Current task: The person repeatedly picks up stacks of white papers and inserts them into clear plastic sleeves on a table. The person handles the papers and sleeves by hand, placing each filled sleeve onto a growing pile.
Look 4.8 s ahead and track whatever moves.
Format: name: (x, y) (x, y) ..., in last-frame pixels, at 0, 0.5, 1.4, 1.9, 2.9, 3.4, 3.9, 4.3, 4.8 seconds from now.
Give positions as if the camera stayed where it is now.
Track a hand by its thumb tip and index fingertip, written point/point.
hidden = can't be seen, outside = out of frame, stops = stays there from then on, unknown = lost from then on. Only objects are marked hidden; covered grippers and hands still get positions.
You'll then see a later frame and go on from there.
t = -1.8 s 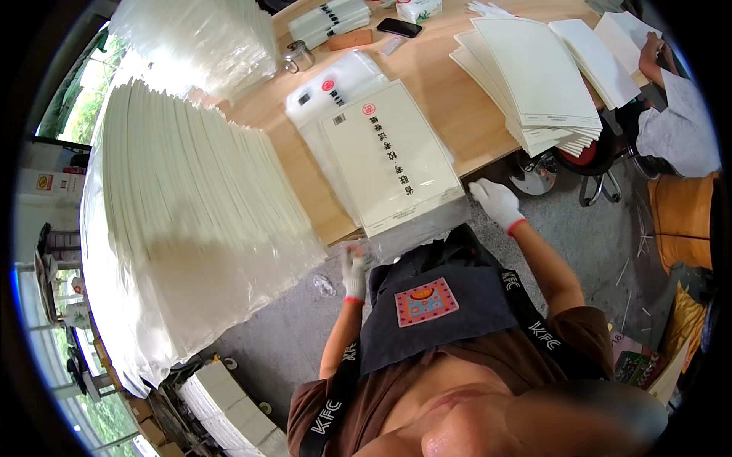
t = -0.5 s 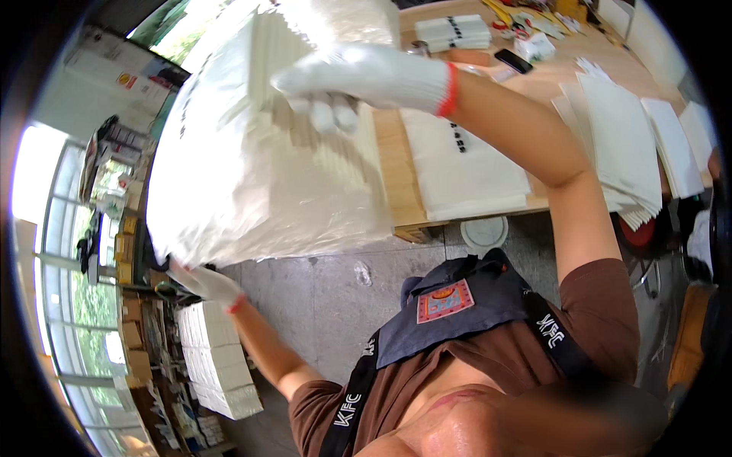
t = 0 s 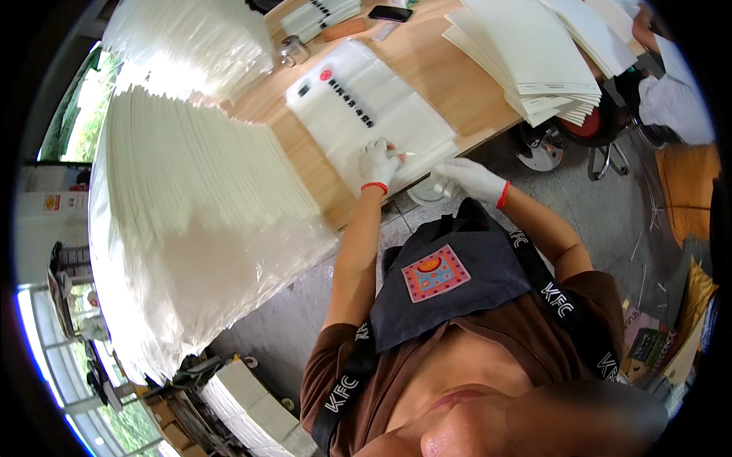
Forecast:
clear printed plastic sleeve: (368, 118) (396, 107) (522, 95) (464, 80) (490, 95) (469, 80) (401, 88) (382, 131) (379, 137)
stack of white papers: (532, 43) (532, 43) (532, 43) (533, 44) (493, 87) (432, 132) (397, 112) (397, 159) (392, 149)
left hand: (395, 152)/(390, 148) (373, 123)/(375, 122) (470, 189)/(490, 180) (437, 122)/(443, 115) (483, 160)/(480, 125) (439, 150)/(443, 125) (461, 150)/(474, 133) (406, 212)/(405, 202) (382, 234)/(380, 230)
right hand: (438, 167)/(435, 177) (386, 128)/(385, 137) (430, 145)/(423, 139) (526, 96)/(523, 85) (487, 131)/(491, 120) (478, 158)/(481, 152) (407, 135)/(408, 124) (472, 165)/(477, 157) (475, 188)/(485, 191)

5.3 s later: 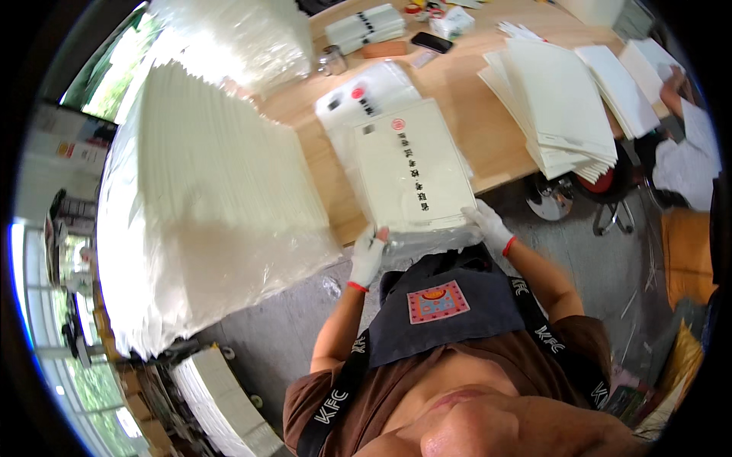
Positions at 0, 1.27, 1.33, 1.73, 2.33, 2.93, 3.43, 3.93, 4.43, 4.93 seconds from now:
clear printed plastic sleeve: (360, 94) (360, 94) (360, 94) (395, 143) (395, 145) (400, 139) (425, 151) (411, 139) (407, 139) (409, 172)
stack of white papers: (560, 97) (560, 97) (560, 97) (560, 97) (560, 97) (560, 97) (560, 97) (561, 99) (508, 160) (504, 146)
left hand: (387, 231)/(387, 233) (395, 220)/(393, 213) (406, 198)/(401, 192) (399, 168)/(398, 168) (396, 173)/(397, 174) (375, 124)/(372, 116) (473, 208)/(481, 200) (464, 157)/(468, 151) (463, 150)/(470, 154) (456, 159)/(452, 135)
right hand: (467, 209)/(463, 203) (414, 245)/(420, 245) (424, 245)/(430, 246) (431, 218)/(432, 225) (433, 192)/(428, 199) (441, 170)/(448, 175) (444, 188)/(442, 177) (539, 142)/(543, 135) (543, 186)/(549, 173) (513, 186)/(512, 176)

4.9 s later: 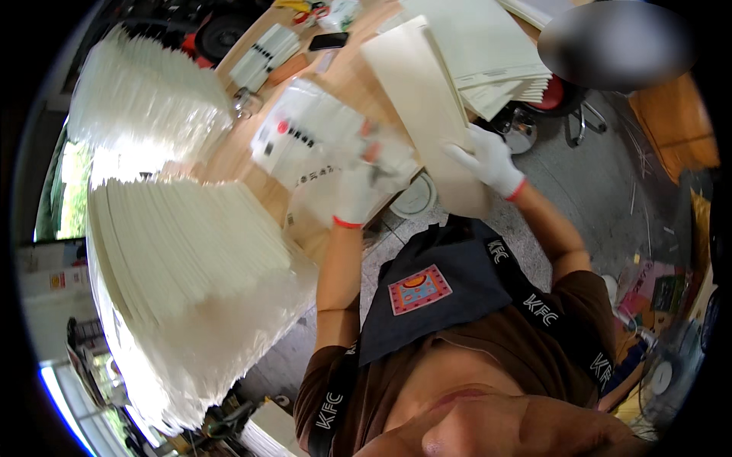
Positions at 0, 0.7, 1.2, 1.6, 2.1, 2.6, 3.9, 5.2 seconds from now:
clear printed plastic sleeve: (337, 183) (317, 160) (339, 181) (355, 192) (359, 186) (329, 187) (118, 333) hidden
stack of white papers: (426, 112) (374, 161) (369, 198) (367, 205) (358, 177) (325, 170) (110, 338) hidden
clear printed plastic sleeve: (307, 131) (307, 131) (307, 131) (307, 131) (307, 131) (307, 131) (307, 131) (324, 158)
left hand: (380, 148)/(371, 124) (394, 201)/(404, 187) (395, 216)/(396, 204) (354, 266)/(349, 273) (376, 285)/(374, 283) (318, 239)/(299, 228) (181, 385)/(162, 381) (344, 166)/(347, 170)
right hand: (449, 148)/(446, 137) (387, 157)/(387, 154) (417, 166)/(411, 152) (448, 209)/(455, 205) (472, 218)/(479, 219) (403, 188)/(393, 186) (160, 346)/(131, 343) (386, 195)/(391, 199)

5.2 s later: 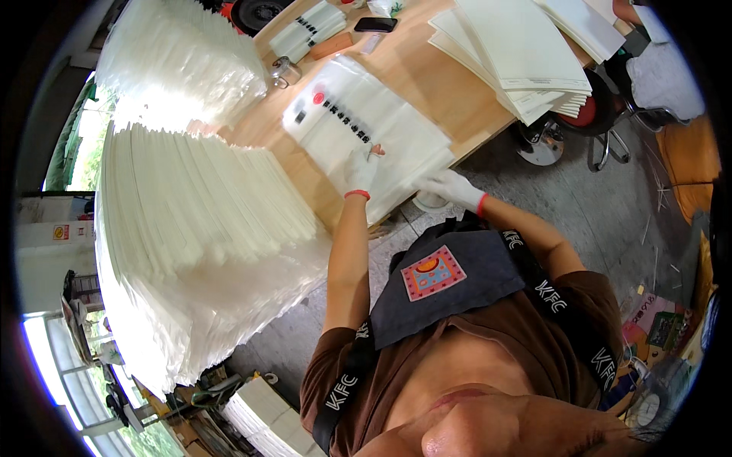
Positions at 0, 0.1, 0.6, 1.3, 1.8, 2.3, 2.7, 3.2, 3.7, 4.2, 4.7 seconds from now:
clear printed plastic sleeve: (366, 135) (364, 134) (361, 128) (382, 131) (385, 129) (397, 152) (354, 150) (358, 140) (380, 153) (404, 175) (401, 162)
stack of white papers: (523, 41) (523, 41) (523, 41) (519, 40) (503, 95) (481, 99) (422, 146) (422, 161) (402, 171) (407, 179) (398, 153)
left hand: (378, 148)/(380, 154) (375, 144)/(375, 149) (380, 124)/(380, 111) (409, 146)/(408, 136) (455, 105)/(464, 104) (483, 179)/(465, 128) (342, 135)/(345, 107) (431, 200)/(442, 186) (431, 200)/(435, 191) (390, 252)/(385, 254) (394, 267)/(389, 262)
right hand: (419, 183)/(422, 187) (395, 156)/(396, 158) (409, 139)/(406, 145) (500, 92)/(499, 84) (483, 143)/(489, 129) (478, 140)/(480, 128) (486, 168)/(489, 161) (443, 164)/(434, 158) (448, 172)/(442, 152) (484, 208)/(493, 207) (494, 211)/(501, 212)

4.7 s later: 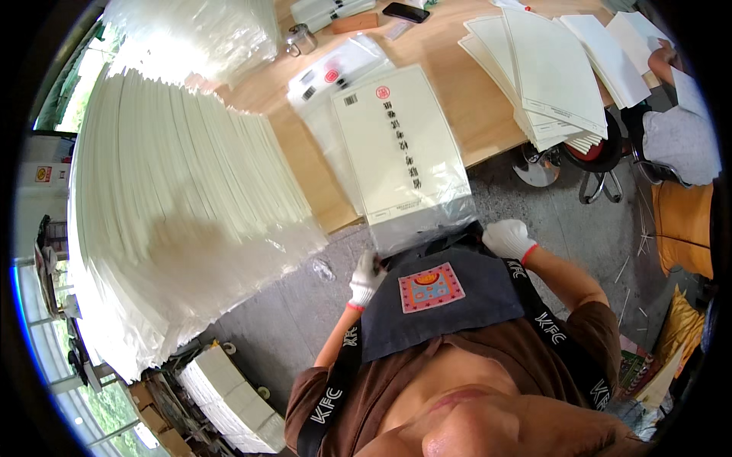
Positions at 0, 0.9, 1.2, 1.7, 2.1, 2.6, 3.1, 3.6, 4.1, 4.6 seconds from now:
clear printed plastic sleeve: (404, 158) (314, 127) (48, 239) (81, 260) hidden hidden hidden hidden hidden hidden
stack of white papers: (401, 146) (303, 110) (37, 225) (79, 254) hidden hidden hidden hidden hidden hidden
clear printed plastic sleeve: (337, 71) (337, 71) (337, 71) (337, 71) (369, 126) (379, 129) (379, 118) (428, 127) (387, 123) (389, 123)
stack of white papers: (554, 69) (554, 69) (554, 69) (554, 69) (554, 69) (554, 69) (554, 69) (554, 69) (554, 71) (500, 128)
left hand: (375, 261)/(371, 256) (292, 277)/(270, 266) unknown
right hand: (487, 225)/(493, 227) (395, 157)/(379, 159) (97, 139)/(135, 144) (301, 127)/(314, 144) (454, 173)/(448, 182) (426, 167)/(419, 176) (416, 145)/(426, 148) (412, 170)/(411, 158) (525, 104)/(529, 96) (519, 160)/(516, 146)

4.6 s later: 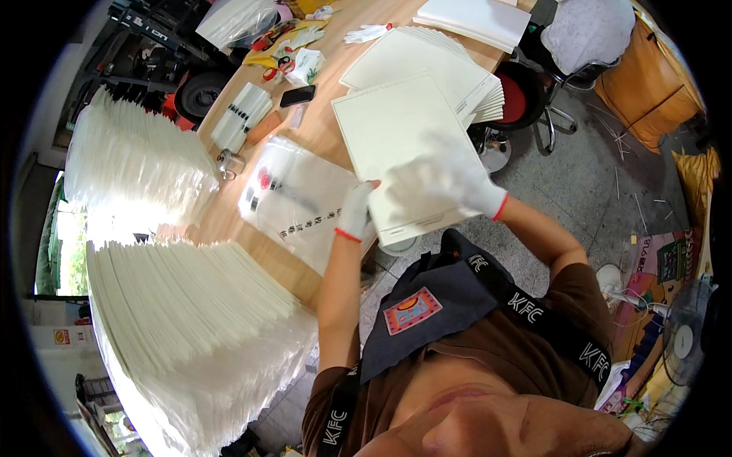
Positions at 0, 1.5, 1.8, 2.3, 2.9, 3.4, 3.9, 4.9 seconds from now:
clear printed plastic sleeve: (303, 211) (301, 219) (321, 227) (352, 249) (347, 229) (182, 327) (135, 397) hidden
stack of white papers: (406, 154) (335, 213) (341, 234) (354, 246) (344, 221) (162, 307) (130, 393) hidden
clear printed plastic sleeve: hidden hidden hidden (233, 222) (233, 222) (233, 222) (233, 222) (308, 208)
left hand: (376, 175)/(385, 173) (379, 222)/(384, 211) (382, 261)/(382, 254) (378, 324)/(373, 329) (354, 298)/(357, 302) (185, 421)/(172, 420) (177, 446)/(173, 442) (322, 206)/(323, 208)
right hand: (430, 172)/(424, 161) (370, 229)/(360, 216) (394, 204)/(389, 190) (449, 262)/(457, 254) (417, 223)/(414, 223) (253, 243)/(249, 250) (131, 340)/(161, 333) (338, 213)/(343, 221)

